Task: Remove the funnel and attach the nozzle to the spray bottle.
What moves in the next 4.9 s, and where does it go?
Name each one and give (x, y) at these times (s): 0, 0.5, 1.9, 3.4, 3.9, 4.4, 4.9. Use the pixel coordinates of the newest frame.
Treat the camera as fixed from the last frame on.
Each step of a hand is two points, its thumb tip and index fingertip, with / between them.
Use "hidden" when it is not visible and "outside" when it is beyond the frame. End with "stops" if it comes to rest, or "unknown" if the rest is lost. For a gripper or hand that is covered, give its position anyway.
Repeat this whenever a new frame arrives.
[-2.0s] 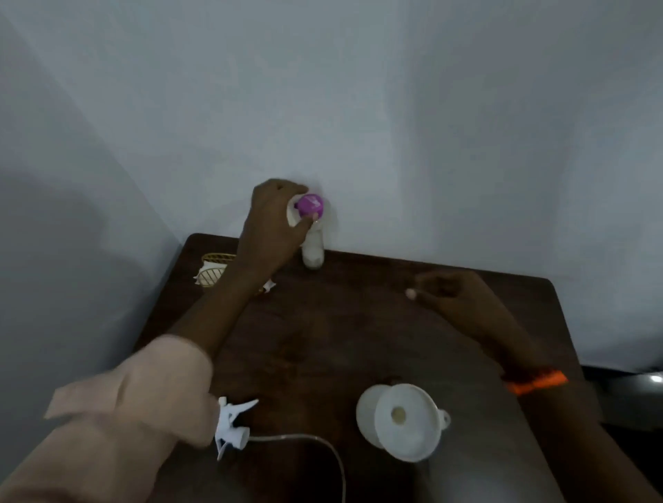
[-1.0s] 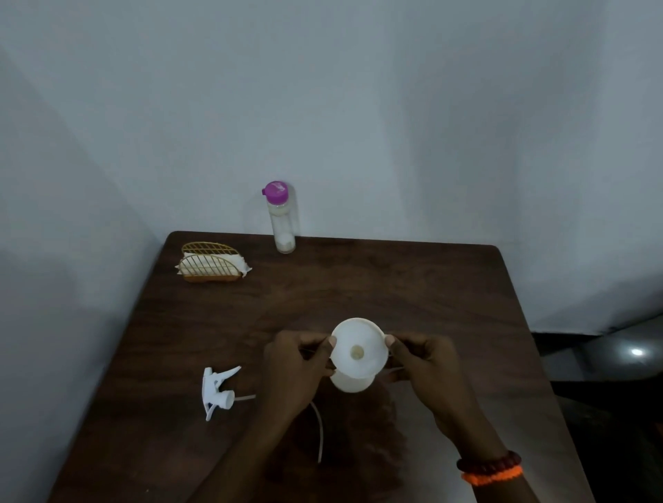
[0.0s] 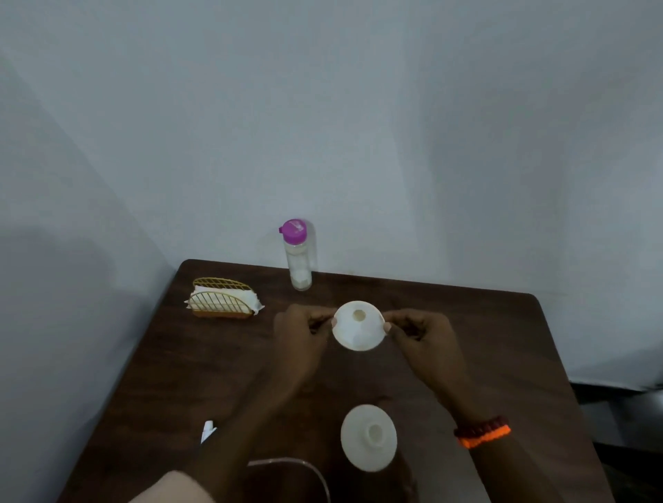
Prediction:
white plastic funnel: (358, 326) (343, 290) (348, 301) stops
white trigger spray nozzle with tube: (209, 430) hidden (212, 448) (217, 404) (298, 441) (394, 414) (388, 418)
translucent white spray bottle: (369, 438) (369, 438) (369, 438) (369, 438) (368, 438) (370, 457) (370, 448)
left hand: (333, 322)/(337, 305) (322, 289)/(327, 283) (219, 451)/(210, 473) (192, 478)/(193, 415) (297, 496)/(285, 460) (397, 434)/(392, 417) (387, 446)/(385, 426)
right hand: (386, 326)/(379, 316) (363, 294)/(360, 289) outside (373, 422)/(375, 413) (377, 460)/(381, 421) (366, 466)/(383, 425) (383, 460)/(402, 445)

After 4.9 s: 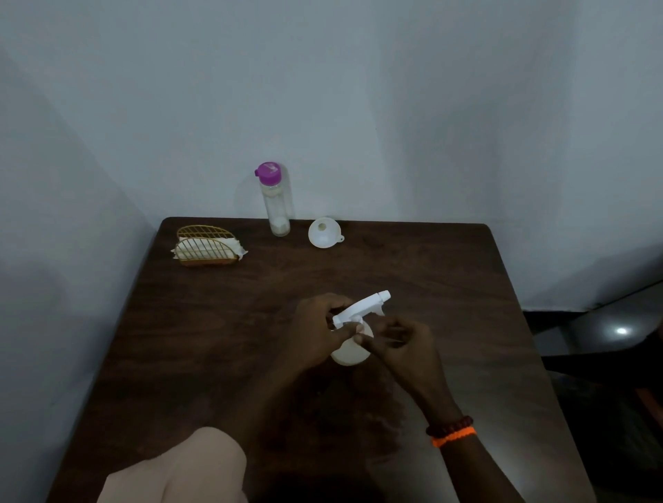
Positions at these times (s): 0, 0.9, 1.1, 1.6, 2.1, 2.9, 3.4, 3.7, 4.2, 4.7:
white trigger spray nozzle with tube: (362, 309) (360, 316) (357, 316) (353, 319) (353, 319) (354, 320) (350, 319) (350, 318) (350, 319) (357, 324)
left hand: (362, 324)/(359, 312) (364, 337)/(356, 295) (365, 334)/(354, 286) (361, 334)/(347, 286) (365, 335)/(339, 280) (370, 335)/(339, 283) (369, 334)/(337, 287) (365, 329)/(336, 287) (357, 333)/(342, 291) (352, 341)/(340, 302)
right hand: (359, 336)/(374, 326) (362, 315)/(362, 308) (362, 314)/(360, 308) (359, 316)/(357, 309) (359, 317)/(357, 309) (360, 318)/(358, 310) (356, 319)/(355, 309) (358, 318)/(355, 308) (355, 317)/(353, 308) (356, 325)/(369, 320)

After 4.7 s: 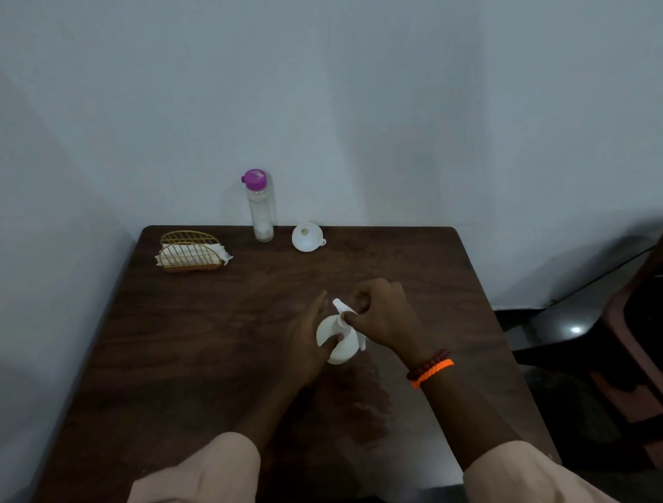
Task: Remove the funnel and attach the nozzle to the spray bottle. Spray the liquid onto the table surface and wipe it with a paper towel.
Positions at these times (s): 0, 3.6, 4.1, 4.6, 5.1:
white trigger spray nozzle with tube: (346, 313) hidden hidden (374, 213) (366, 204)
translucent white spray bottle: (338, 340) hidden hidden (365, 242) (359, 228)

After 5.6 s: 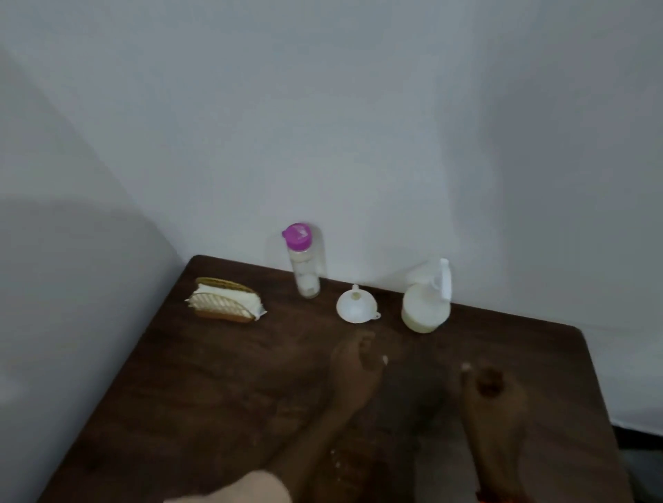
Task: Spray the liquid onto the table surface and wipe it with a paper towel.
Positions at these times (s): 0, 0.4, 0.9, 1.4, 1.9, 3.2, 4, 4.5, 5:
white paper napkin: hidden hidden hidden (220, 296) (218, 293) (299, 499) outside outside (344, 458)
left hand: (384, 356)/(374, 338) (217, 382)/(216, 377) (190, 288)/(191, 292) (188, 296)/(192, 294) (175, 287)/(175, 277) (293, 472)/(302, 470) outside outside outside/(319, 496)
right hand: (461, 367)/(465, 373) (279, 384)/(283, 387) (258, 302)/(252, 298) (254, 307)/(248, 299) (239, 287)/(238, 282) outside/(327, 454) outside outside (321, 445)/(335, 434)

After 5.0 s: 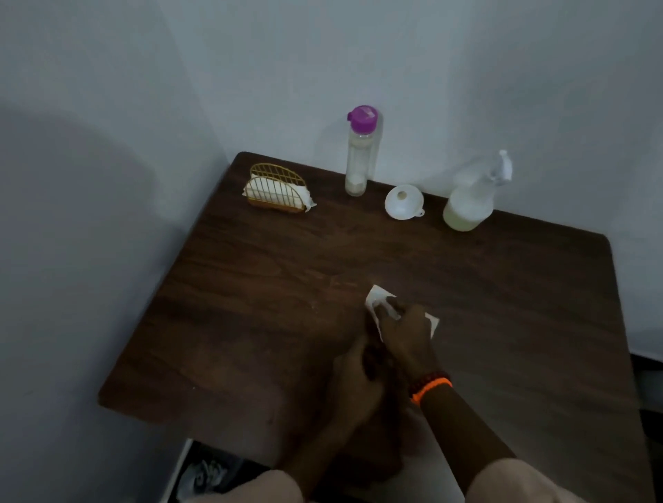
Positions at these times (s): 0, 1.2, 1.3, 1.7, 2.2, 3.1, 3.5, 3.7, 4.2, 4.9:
white paper napkin: (399, 313) (378, 336) (403, 350) (341, 351) (340, 385) (278, 421) (397, 472) (388, 472) (347, 457) (351, 456)
left hand: (387, 362)/(376, 340) (258, 354)/(257, 326) (256, 355)/(256, 326) (250, 355)/(252, 332) (235, 372)/(246, 333) (243, 365)/(250, 332) (234, 369)/(247, 330) (250, 387)/(267, 347) (324, 464)/(337, 444) (322, 468)/(337, 455)
right hand: (381, 301)/(389, 299) (351, 349)/(372, 317) (376, 361)/(401, 330) (310, 367)/(327, 330) (308, 405)/(330, 363) (238, 464)/(259, 407) (353, 500)/(380, 448) (336, 497)/(370, 444) (365, 487)/(371, 461) (366, 500)/(366, 473)

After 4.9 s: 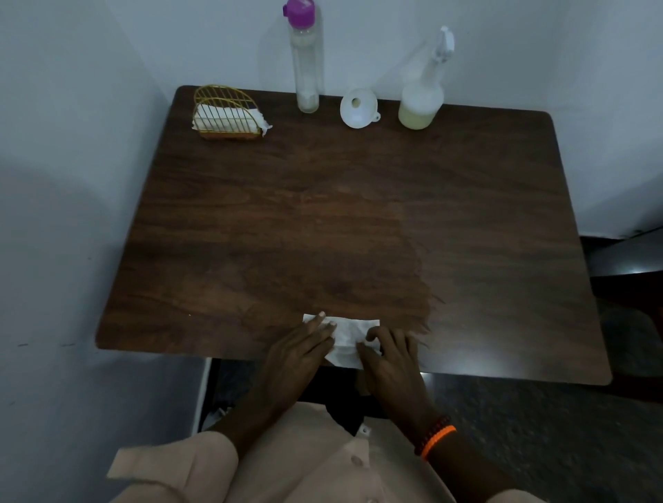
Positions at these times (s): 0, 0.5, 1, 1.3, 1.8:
white paper napkin: (345, 338) (341, 358) (347, 364) (409, 319) (555, 271)
left hand: (321, 351)/(332, 339) (320, 377)/(331, 370) (337, 355)/(339, 343) (400, 297)/(400, 305) (530, 247)/(537, 242)
right hand: (364, 369)/(361, 349) (365, 393)/(363, 377) (376, 356)/(371, 362) (437, 318)/(437, 316) (586, 294)/(588, 287)

